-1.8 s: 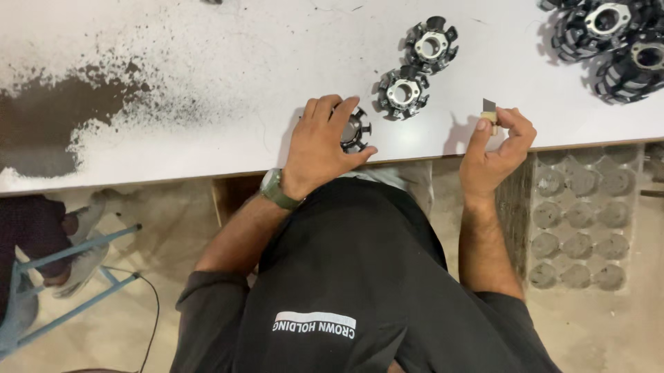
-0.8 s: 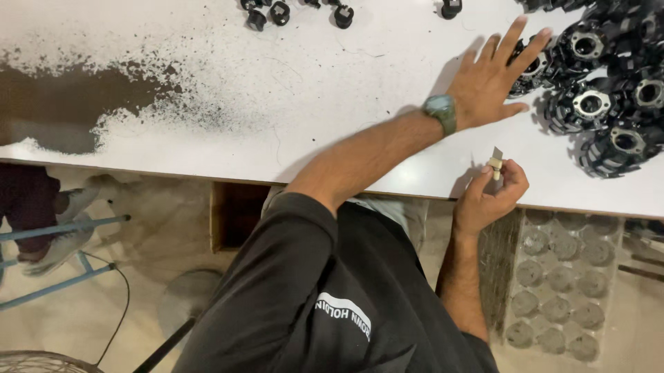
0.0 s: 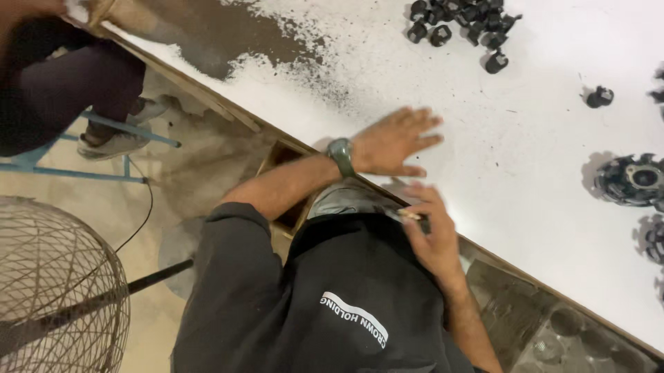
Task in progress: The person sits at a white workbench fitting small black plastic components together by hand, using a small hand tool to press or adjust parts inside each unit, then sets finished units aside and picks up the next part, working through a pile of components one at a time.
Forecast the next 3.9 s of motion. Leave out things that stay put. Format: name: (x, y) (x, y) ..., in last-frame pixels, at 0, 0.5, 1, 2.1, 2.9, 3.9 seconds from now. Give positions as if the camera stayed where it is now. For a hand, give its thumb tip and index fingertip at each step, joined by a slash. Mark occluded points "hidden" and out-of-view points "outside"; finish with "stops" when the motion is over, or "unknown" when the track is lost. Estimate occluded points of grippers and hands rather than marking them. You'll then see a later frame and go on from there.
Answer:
small blade tool with taped handle: (412, 216) (479, 193) (466, 211) (463, 205) (466, 220) (434, 245)
small black plastic coil: hidden hidden hidden (437, 188) (441, 212) (438, 219)
left hand: (430, 167)/(443, 124) (417, 77)/(417, 23) unknown
right hand: (415, 213)/(419, 207) (468, 192)/(477, 190) (462, 211)/(468, 210) (462, 219)/(462, 208) (444, 229)/(457, 223) (430, 234)/(437, 234)

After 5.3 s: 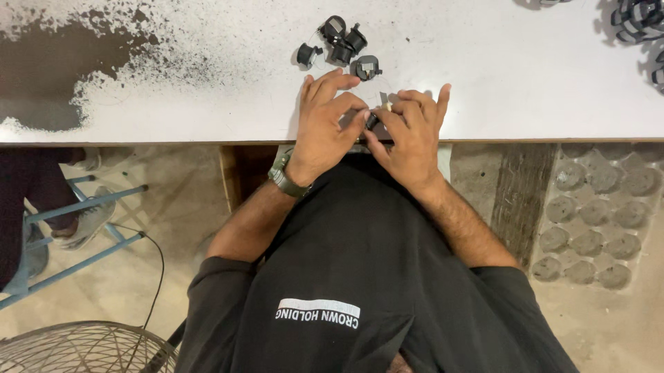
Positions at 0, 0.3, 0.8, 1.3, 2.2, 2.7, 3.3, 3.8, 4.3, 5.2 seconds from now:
small blade tool with taped handle: (387, 105) (389, 107) (384, 108) (379, 150) (440, 105) (389, 106) (395, 108) (394, 108) (383, 145) (382, 151)
small black plastic coil: (371, 119) (371, 120) (369, 122) (369, 121) (447, 70) stops
small black plastic coil: (365, 68) (365, 68) (365, 68) (365, 68) (368, 101) (369, 119) (376, 120) (372, 120) stops
left hand: (365, 115)/(362, 110) (352, 127)/(351, 121) (352, 123)/(350, 117) (354, 128)/(350, 124) (370, 79)/(381, 66) (357, 130)/(358, 90) (360, 128)/(367, 114) (357, 134)/(359, 125) stops
right hand: (368, 132)/(375, 111) (369, 134)/(380, 114) (367, 134)/(376, 115) (372, 142)/(375, 136) (435, 114)/(431, 103) (372, 134)/(380, 111) (374, 135)/(385, 116) (372, 137)/(387, 116) (383, 148)/(387, 140) (377, 143)/(378, 141)

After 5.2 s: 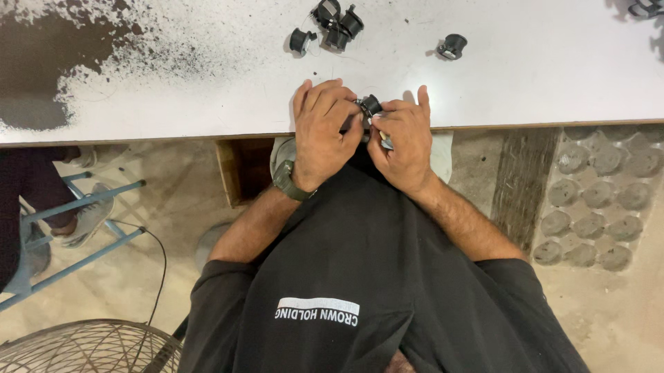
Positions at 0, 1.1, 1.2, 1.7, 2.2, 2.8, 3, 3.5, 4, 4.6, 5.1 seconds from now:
small blade tool with taped handle: (382, 136) (391, 87) (391, 87) (385, 90) (379, 135) (385, 128) (386, 121) (386, 134) (419, 95) (379, 89) (380, 89)
small black plastic coil: (369, 105) (370, 101) (370, 100) (367, 107) (368, 106) (372, 99) (373, 97) (375, 100) (413, 66) (441, 45) (441, 45)
small black plastic coil: (301, 40) (301, 40) (301, 40) (301, 40) (301, 40) (301, 40) (301, 40) (301, 40) (301, 40) (351, 104) (358, 104)
left hand: (356, 117)/(356, 113) (356, 104)/(356, 99) (352, 107)/(352, 102) (351, 108)/(352, 104) (353, 109)/(347, 110) (357, 108)/(352, 108) (358, 105)/(354, 105) (361, 108)/(356, 110) (339, 84)/(331, 72) (345, 119)/(349, 92) (347, 119)/(349, 110)
right hand: (376, 127)/(377, 124) (367, 116)/(379, 91) (367, 115)/(378, 93) (366, 122)/(376, 100) (371, 127)/(374, 121) (377, 119)/(376, 114) (378, 115)/(379, 108) (380, 122)/(374, 116) (415, 91)/(414, 82) (361, 128)/(368, 99) (360, 122)/(371, 100)

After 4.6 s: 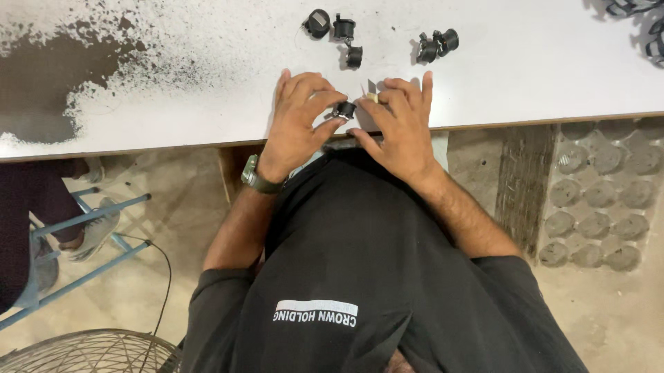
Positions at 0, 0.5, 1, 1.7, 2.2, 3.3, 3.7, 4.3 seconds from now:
small blade tool with taped handle: (371, 94) (373, 95) (366, 135) (364, 137) (365, 140) (376, 100) (366, 94) (364, 94)
left hand: (340, 125)/(342, 98) (342, 124)/(343, 115) (338, 125)/(337, 118) (337, 125)/(337, 120) (341, 122)/(340, 118) (332, 113)/(326, 101) (335, 114)/(335, 108) (336, 118)/(337, 110)
right hand: (356, 132)/(361, 104) (355, 126)/(364, 105) (360, 132)/(362, 124) (359, 132)/(357, 125) (359, 133)/(356, 126) (363, 127)/(362, 110) (350, 126)/(355, 103) (351, 128)/(355, 103)

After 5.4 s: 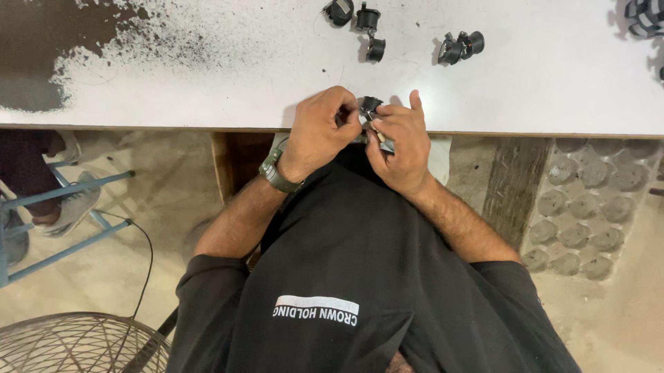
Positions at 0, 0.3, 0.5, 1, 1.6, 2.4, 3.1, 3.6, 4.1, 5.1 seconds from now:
small blade tool with taped handle: (380, 135) (379, 136) (380, 136) (403, 99) (394, 91) (387, 134) (383, 133) (380, 130) (377, 131) (395, 100)
small black plastic coil: (369, 107) (370, 107) (372, 106) (436, 64) stops
small black plastic coil: (376, 49) (376, 49) (376, 49) (371, 72) (381, 107) (375, 104) (371, 100) stops
left hand: (353, 114)/(351, 109) (354, 114)/(350, 110) (358, 113)/(353, 110) (386, 78)/(360, 67) (362, 118)/(376, 99) (363, 116)/(364, 109) (353, 115)/(357, 109) (358, 111)/(358, 103) (354, 109)/(354, 103) (348, 99)/(344, 87)
right hand: (373, 129)/(376, 124) (373, 129)/(375, 123) (375, 126)/(375, 120) (392, 121)/(396, 103) (373, 121)/(383, 96) (379, 128)/(385, 120) (376, 125)/(380, 116) (374, 123)/(377, 111) (371, 122)/(371, 119) (386, 118)/(382, 109)

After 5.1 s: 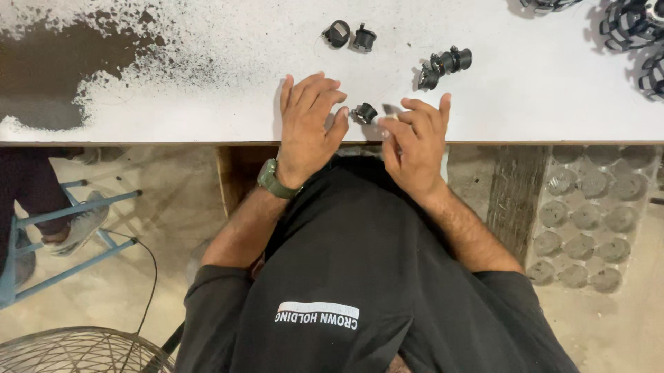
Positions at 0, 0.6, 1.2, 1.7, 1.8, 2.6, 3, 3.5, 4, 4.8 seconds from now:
small blade tool with taped handle: (392, 113) (384, 103) (381, 107) (380, 107) (380, 107) (389, 113) (377, 147) (378, 148) (387, 146) (396, 115)
small black plastic coil: (364, 114) (366, 117) (366, 120) (364, 124) (366, 124) (366, 121) (370, 121) (370, 120) (374, 119) (405, 81)
small black plastic coil: (363, 39) (363, 39) (363, 39) (363, 39) (363, 39) (363, 39) (363, 39) (363, 39) (363, 39) (357, 75)
left hand: (347, 113)/(344, 102) (352, 123)/(352, 107) (353, 131)/(354, 124) (352, 126)/(351, 112) (360, 123)/(357, 116) (351, 124)/(349, 123) (356, 125)/(351, 124) (358, 125)/(353, 125) (360, 124)/(357, 123) (359, 82)/(349, 64)
right hand: (384, 131)/(380, 122) (364, 129)/(375, 110) (362, 135)/(374, 116) (363, 137)/(374, 117) (362, 137)/(373, 117) (374, 133)/(379, 122) (371, 141)/(375, 135) (371, 139)/(373, 135) (379, 138)/(382, 135) (389, 131)/(389, 118)

